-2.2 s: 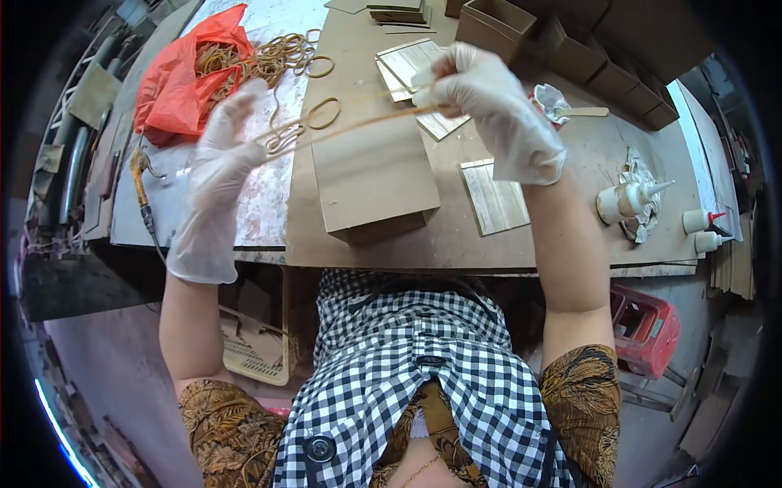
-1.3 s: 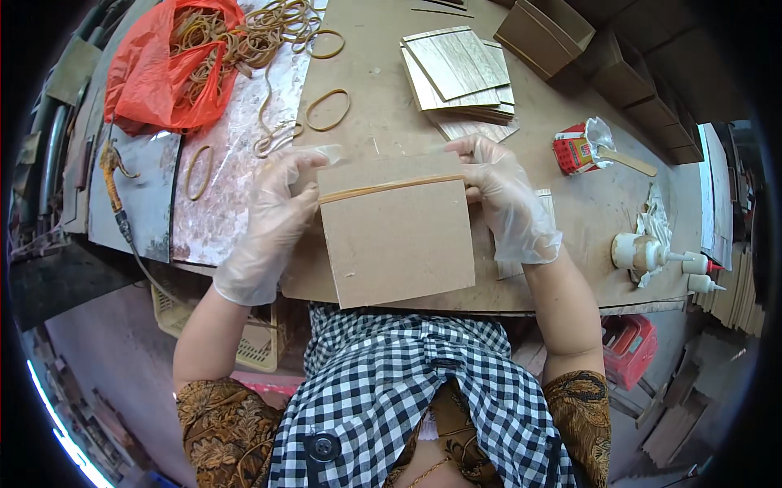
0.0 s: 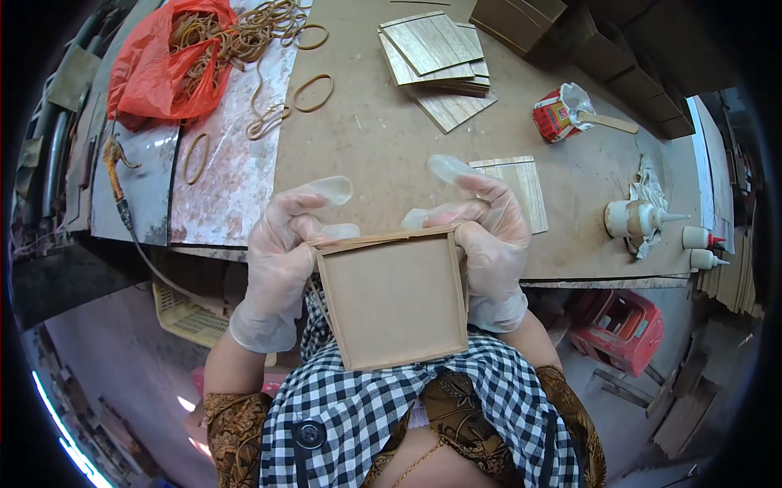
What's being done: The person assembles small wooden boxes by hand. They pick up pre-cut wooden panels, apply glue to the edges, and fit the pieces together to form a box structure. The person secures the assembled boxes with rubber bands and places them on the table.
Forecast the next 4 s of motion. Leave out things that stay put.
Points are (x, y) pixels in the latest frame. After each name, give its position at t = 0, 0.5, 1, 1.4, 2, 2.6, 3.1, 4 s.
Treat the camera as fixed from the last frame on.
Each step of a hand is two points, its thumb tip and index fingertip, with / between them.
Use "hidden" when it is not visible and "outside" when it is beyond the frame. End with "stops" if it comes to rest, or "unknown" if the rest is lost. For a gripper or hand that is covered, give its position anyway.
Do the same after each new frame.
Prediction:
open wooden box: (393, 299) (391, 297) (376, 255) (366, 180) (368, 181) (366, 222) (372, 229) (358, 228)
left hand: (334, 242)/(322, 199) (286, 283)/(318, 222) (344, 244)/(329, 158) (281, 159)/(296, 87) (318, 149)/(335, 93) (263, 214)/(284, 166) (303, 156)/(308, 100) (292, 209)/(287, 164)
right hand: (452, 227)/(453, 187) (541, 216)/(475, 170) (422, 250)/(440, 132) (475, 129)/(439, 68) (406, 151)/(408, 84) (475, 150)/(410, 137) (432, 134)/(400, 99) (437, 188)/(425, 147)

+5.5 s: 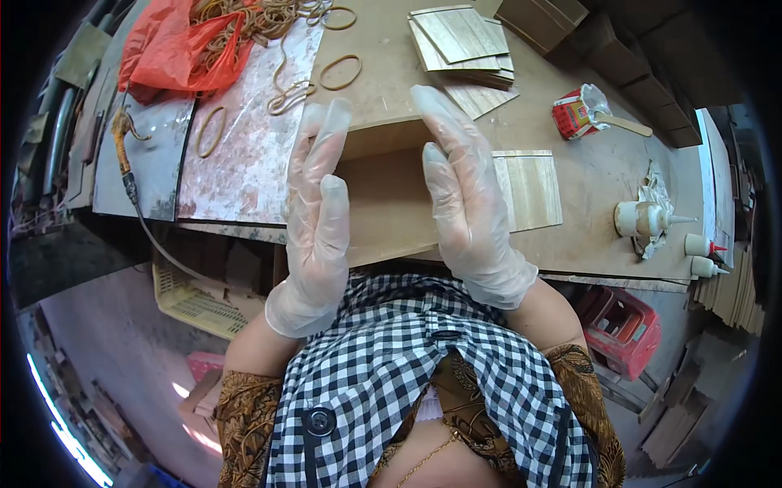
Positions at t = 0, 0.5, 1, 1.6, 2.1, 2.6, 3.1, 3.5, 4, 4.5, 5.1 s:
open wooden box: (385, 195) (389, 187) (386, 192) (387, 192) (383, 187) (385, 195) (385, 187) (390, 200) (417, 156) (406, 164) (406, 164)
tan rubber band: (341, 72) (341, 72) (341, 72) (341, 72) (341, 72) (341, 72) (341, 72) (341, 72) (341, 72) (333, 60) (426, 122)
left hand: (337, 188)/(327, 117) (368, 304)/(299, 129) (384, 269)/(314, 128) (383, 277)/(323, 133) (352, 302)/(351, 143) (358, 292)/(305, 130) (203, 226)/(224, 126) (302, 158)/(346, 132) (354, 116)/(366, 89) (332, 74)/(330, 69) (244, 35)/(266, 36)
right hand: (422, 162)/(429, 101) (456, 286)/(452, 100) (452, 272)/(427, 107) (449, 263)/(430, 106) (468, 279)/(446, 104) (446, 259)/(431, 102) (537, 151)/(463, 88) (458, 126)/(415, 96) (498, 106)/(456, 76) (542, 97)/(531, 55) (438, 100)/(432, 99)

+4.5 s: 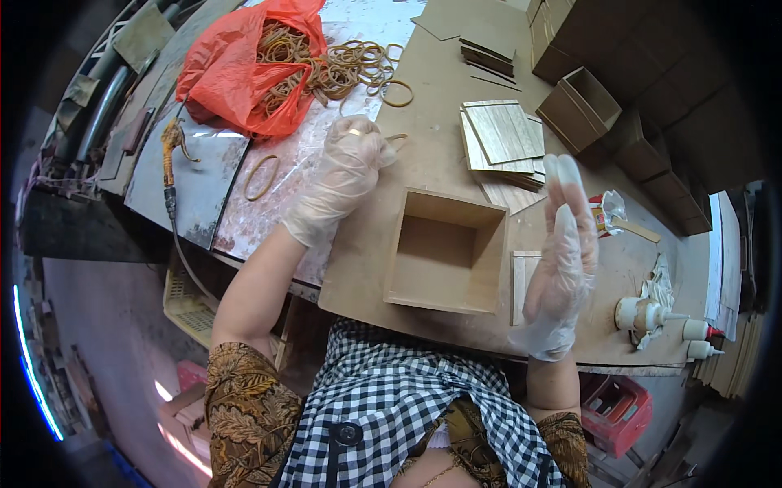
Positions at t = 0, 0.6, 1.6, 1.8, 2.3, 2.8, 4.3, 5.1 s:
tan rubber band: (391, 139) (470, 243) (483, 234) (487, 269) (445, 206) (425, 293) (455, 196) hidden
tan rubber band: (396, 93) (396, 93) (484, 187) (495, 214) (446, 193) (427, 282) (456, 195) hidden
left hand: (388, 153)/(387, 147) (333, 123)/(351, 128) (472, 169)/(472, 182) (465, 261)/(480, 208) (395, 149)/(425, 82) (321, 241)/(344, 190) (417, 193)/(429, 155) (407, 235)/(407, 165)
right hand: (567, 221)/(566, 176) (485, 228)/(480, 224) (486, 217)/(527, 137) (471, 233)/(494, 163) (467, 227)/(471, 174) (545, 278)/(561, 227) (515, 216)/(515, 200) (516, 232)/(516, 192)

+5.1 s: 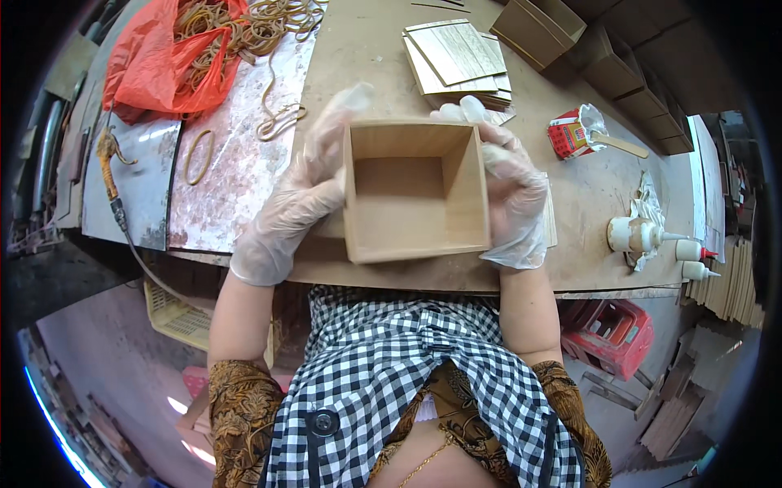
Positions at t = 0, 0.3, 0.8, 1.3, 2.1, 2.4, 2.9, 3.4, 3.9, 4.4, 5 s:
open wooden box: (415, 189) (418, 186) (415, 189) (417, 190) (434, 163) (641, 18) (662, 45) (710, 121) (710, 109) (695, 87) outside
open wooden box: (538, 30) (538, 30) (538, 30) (538, 30) (538, 30) (538, 30) (538, 30) (555, 32) (573, 37) (572, 34) (581, 34)
left hand: (358, 181)/(346, 103) (316, 130)/(309, 92) (343, 127)/(372, 90) (350, 132)/(373, 94) (333, 227)/(329, 194) (343, 234)/(338, 199) (403, 63)/(444, 16) (528, 34)/(531, 22) (557, 47)/(555, 31) (561, 49)/(563, 26) outside
right hand: (487, 156)/(479, 111) (468, 183)/(521, 109) (560, 190)/(498, 99) (564, 190)/(480, 101) (464, 219)/(480, 206) (672, 72)/(671, 57) (683, 78)/(683, 71) (736, 178)/(740, 173) (737, 169)/(741, 164) (724, 140)/(726, 133) outside

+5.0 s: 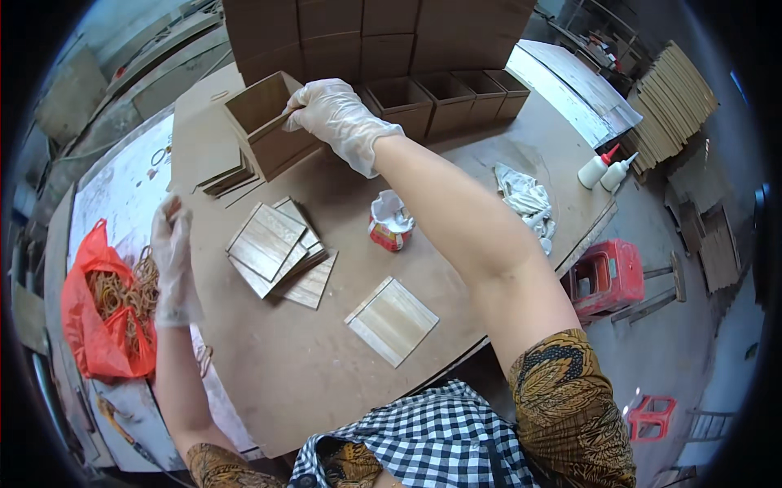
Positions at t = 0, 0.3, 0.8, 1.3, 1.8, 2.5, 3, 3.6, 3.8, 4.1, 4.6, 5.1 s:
open wooden box: (276, 124) (279, 144) (289, 143) stops
left hand: (185, 212)/(176, 197) (220, 318)/(216, 303) (244, 339)/(240, 328) (214, 337)/(211, 309) (354, 342)/(397, 293) (281, 384)/(327, 352) (195, 409)/(198, 400) (189, 344)/(182, 332) (197, 308)/(186, 294) (211, 277)/(200, 262) (232, 266)/(202, 239) (283, 300)/(239, 214)
right hand: (289, 127)/(291, 113) (295, 150)/(296, 135) (301, 148)/(311, 141) (248, 120)/(254, 115) (211, 371)/(223, 376) (384, 297)/(375, 306) (442, 324)/(428, 335) (419, 350)/(415, 357) (416, 351)/(413, 358) (412, 356)/(411, 361) (415, 356)/(404, 362) (405, 360)/(399, 360)

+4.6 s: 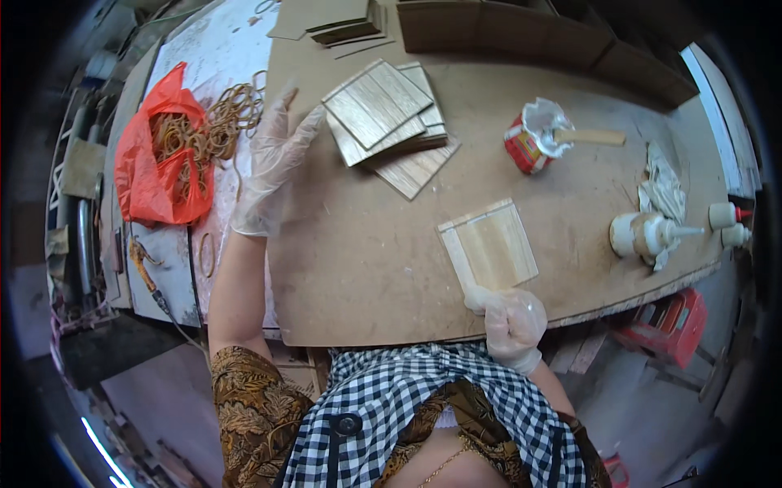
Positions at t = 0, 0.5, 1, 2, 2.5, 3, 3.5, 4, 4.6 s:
bunch of thin wooden panels: (376, 106) (380, 107) (359, 113) (368, 268) (369, 291) (382, 296) (326, 280) (365, 279) (342, 282)
thin wooden panel: hidden hidden hidden (414, 262) (417, 275) (433, 280) (429, 290) (470, 275) (349, 284)
left hand: (324, 122)/(296, 86) (374, 176)/(350, 66) (340, 173)/(325, 93) (335, 354)/(343, 227) (340, 367)/(343, 248) (353, 370)/(363, 249) (335, 349)/(328, 240) (357, 329)/(354, 247) (381, 348)/(330, 206)
right hand: (494, 302)/(479, 303) (483, 302)/(477, 299) (480, 303)/(477, 300) (392, 368)/(466, 199) (365, 359)/(425, 209) (383, 356)/(440, 212) (416, 359)/(426, 209) (473, 345)/(463, 193) (335, 365)/(371, 202)

